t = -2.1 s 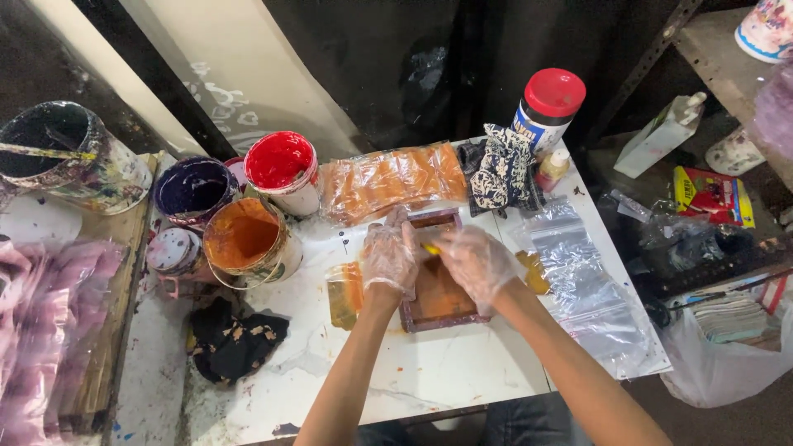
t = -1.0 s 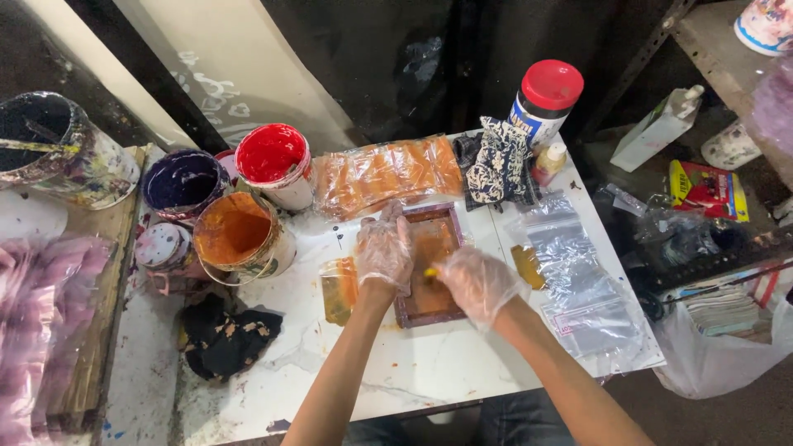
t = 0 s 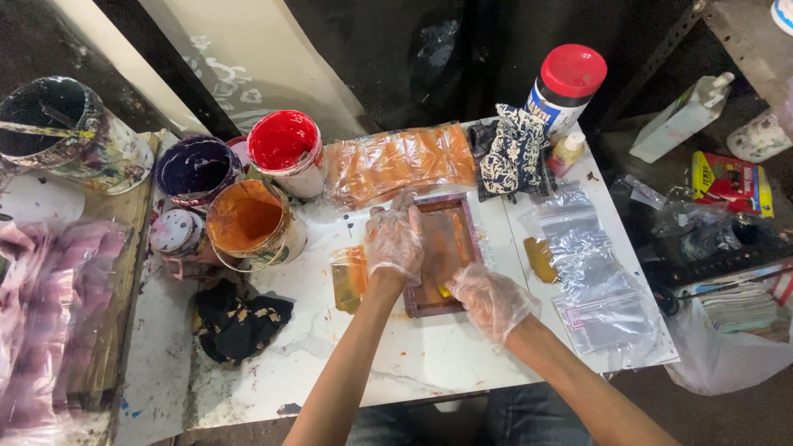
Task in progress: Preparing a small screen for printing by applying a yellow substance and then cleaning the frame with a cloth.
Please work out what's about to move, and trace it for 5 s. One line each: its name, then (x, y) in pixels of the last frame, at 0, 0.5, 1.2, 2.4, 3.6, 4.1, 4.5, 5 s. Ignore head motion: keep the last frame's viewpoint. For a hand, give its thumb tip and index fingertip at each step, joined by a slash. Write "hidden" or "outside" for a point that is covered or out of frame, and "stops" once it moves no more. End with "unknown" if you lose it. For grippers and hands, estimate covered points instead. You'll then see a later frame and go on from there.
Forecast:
small yellow squeegee: (446, 291) (428, 212) (443, 287) (443, 269) (438, 235) (438, 251) (447, 297) (429, 219)
right hand: (457, 294)/(463, 297) (445, 219)/(447, 222) (454, 287)/(459, 296) (455, 272)/(450, 268) (441, 241)/(442, 239) (454, 255)/(452, 261) (458, 295)/(456, 295) (445, 222)/(445, 224)

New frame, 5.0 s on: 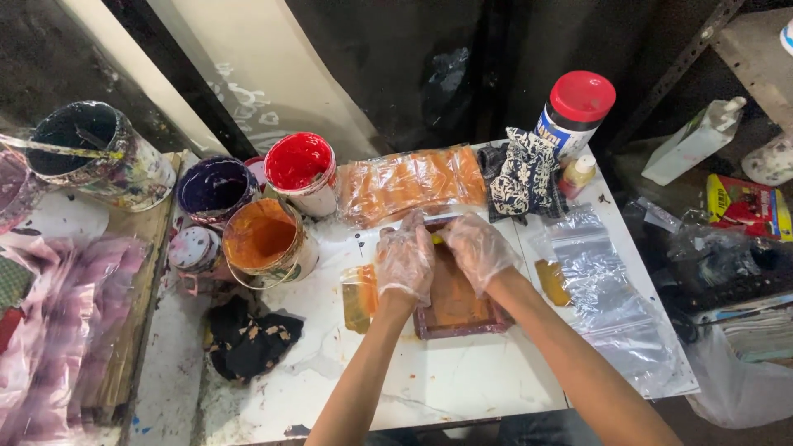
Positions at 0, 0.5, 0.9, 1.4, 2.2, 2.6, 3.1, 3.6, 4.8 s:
small yellow squeegee: (437, 239) (455, 318) (448, 256) (444, 290) (436, 229) (441, 277) (450, 260) (445, 267) (447, 224)
left hand: (418, 232)/(418, 218) (422, 230)/(419, 215) (420, 233)/(420, 219) (422, 234)/(422, 220) (424, 231)/(423, 219) (423, 233)/(423, 219) (420, 233)/(419, 218) (424, 231)/(423, 219) (420, 234)/(401, 206)
right hand: (453, 242)/(454, 244) (492, 319)/(489, 326) (455, 258)/(456, 252) (459, 292)/(462, 300) (443, 225)/(446, 228) (456, 267)/(458, 280) (461, 249)/(466, 259) (449, 275)/(450, 274) (458, 218)/(460, 208)

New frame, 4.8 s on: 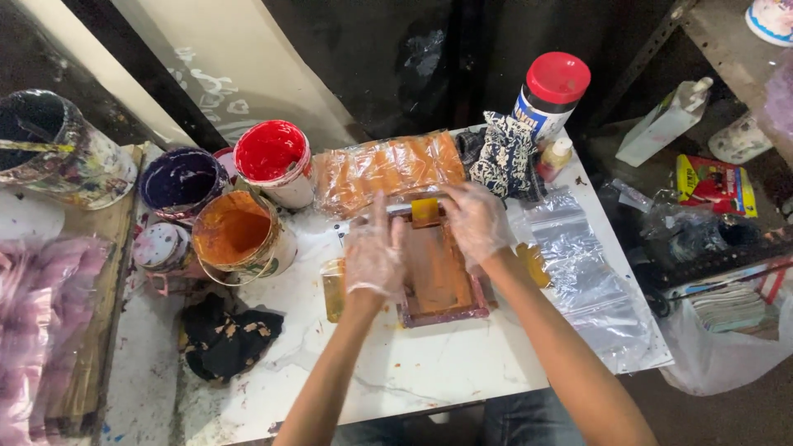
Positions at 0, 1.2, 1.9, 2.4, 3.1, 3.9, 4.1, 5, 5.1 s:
small wooden printing screen: (437, 266) (436, 263) (452, 249) (480, 209) (493, 210) (466, 245) (447, 267) stops
small yellow squeegee: (425, 211) (447, 210) stops
clear plastic sheet with orange stripes: (339, 274) (371, 274) (370, 275) (387, 276) (373, 281) stops
left hand: (399, 222)/(378, 194) (332, 275)/(325, 256) (319, 259)/(293, 271) (331, 277)/(323, 281) (305, 279)/(302, 273) (376, 259)/(372, 241) (424, 277)/(403, 260) (428, 286)/(409, 270) (428, 286)/(410, 269)
right hand: (437, 204)/(439, 194) (460, 237)/(470, 245) (480, 231)/(479, 220) (524, 192)/(524, 177) (526, 199)/(532, 178) (495, 225)/(500, 217) (471, 243)/(480, 243) (477, 244)/(484, 236) (478, 243)/(484, 236)

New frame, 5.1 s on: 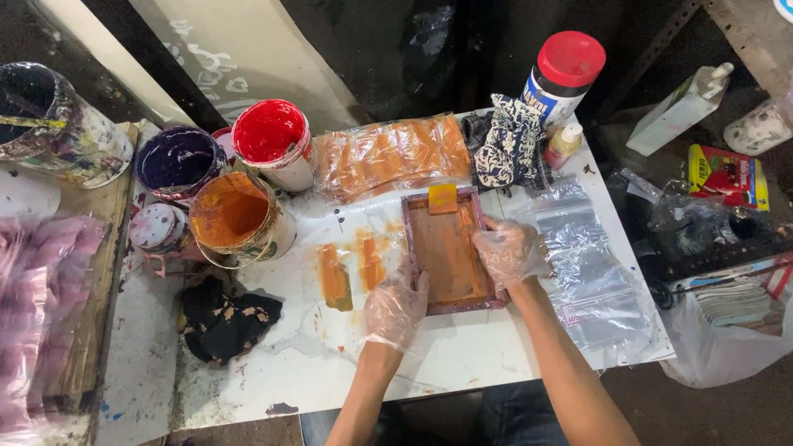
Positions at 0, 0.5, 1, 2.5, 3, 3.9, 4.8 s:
small yellow squeegee: (442, 198) (442, 198) (442, 198) (438, 192) (457, 208) (434, 217) (434, 202)
left hand: (427, 274)/(409, 256) (427, 273)/(410, 256) (427, 273)/(414, 259) (410, 219)/(427, 195) (411, 219)/(425, 197) (413, 245)/(400, 176) (420, 222)/(418, 190)
right hand: (480, 232)/(487, 225) (478, 230)/(485, 219) (477, 230)/(484, 218) (446, 192)/(443, 190) (461, 220)/(464, 221) (446, 229)/(452, 225) (451, 209)/(451, 210)

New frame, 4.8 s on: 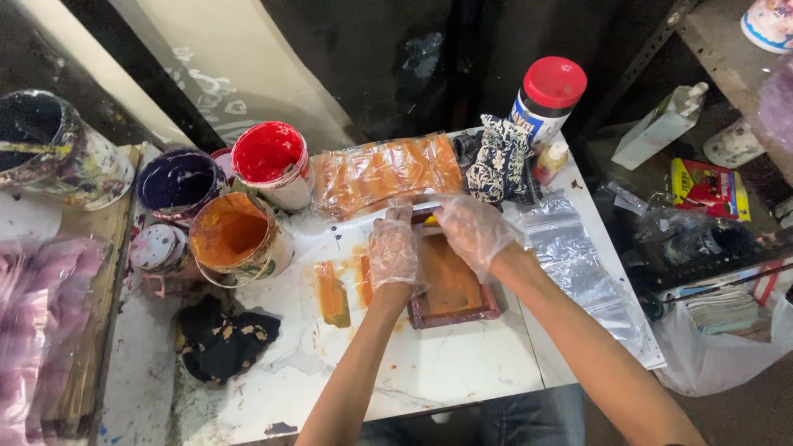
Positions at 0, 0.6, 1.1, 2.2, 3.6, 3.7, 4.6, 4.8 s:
small yellow squeegee: (432, 219) (439, 271) (445, 279) (449, 291) (440, 281) (439, 267) (447, 296) (446, 251)
left hand: (418, 237)/(416, 206) (410, 236)/(418, 209) (406, 235)/(419, 208) (430, 266)/(411, 210) (410, 237)/(422, 213) (411, 234)/(426, 211) (425, 254)/(416, 207) (420, 234)/(422, 211)
right hand: (447, 224)/(447, 225) (449, 271)/(457, 274) (448, 283)/(454, 284) (462, 299)/(453, 294) (447, 286)/(455, 291) (452, 272)/(456, 277) (483, 308)/(473, 306) (441, 268)/(442, 272)

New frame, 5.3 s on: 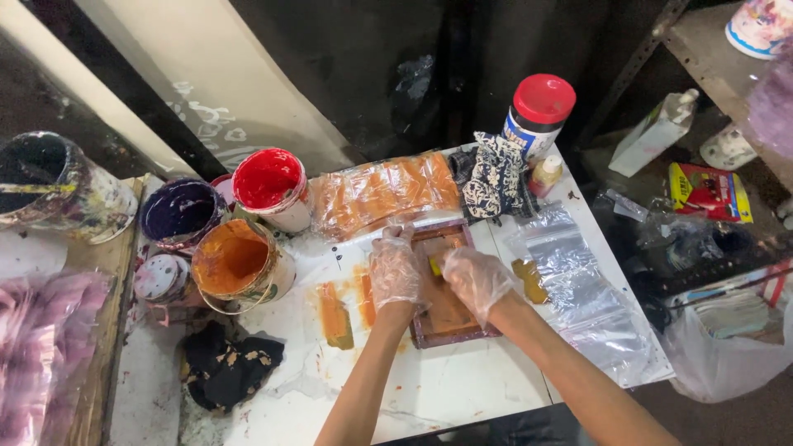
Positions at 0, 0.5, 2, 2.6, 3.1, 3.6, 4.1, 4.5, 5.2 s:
small yellow squeegee: (436, 266) (453, 298) (429, 232) (447, 308) (426, 236) (444, 307) (447, 301) (431, 247) (449, 307)
right hand: (449, 284)/(454, 286) (457, 295)/(461, 304) (435, 240)/(438, 239) (458, 303)/(459, 308) (440, 242)/(444, 248) (461, 306)/(469, 314) (456, 293)/(452, 300) (443, 254)/(445, 256) (463, 317)/(467, 316)

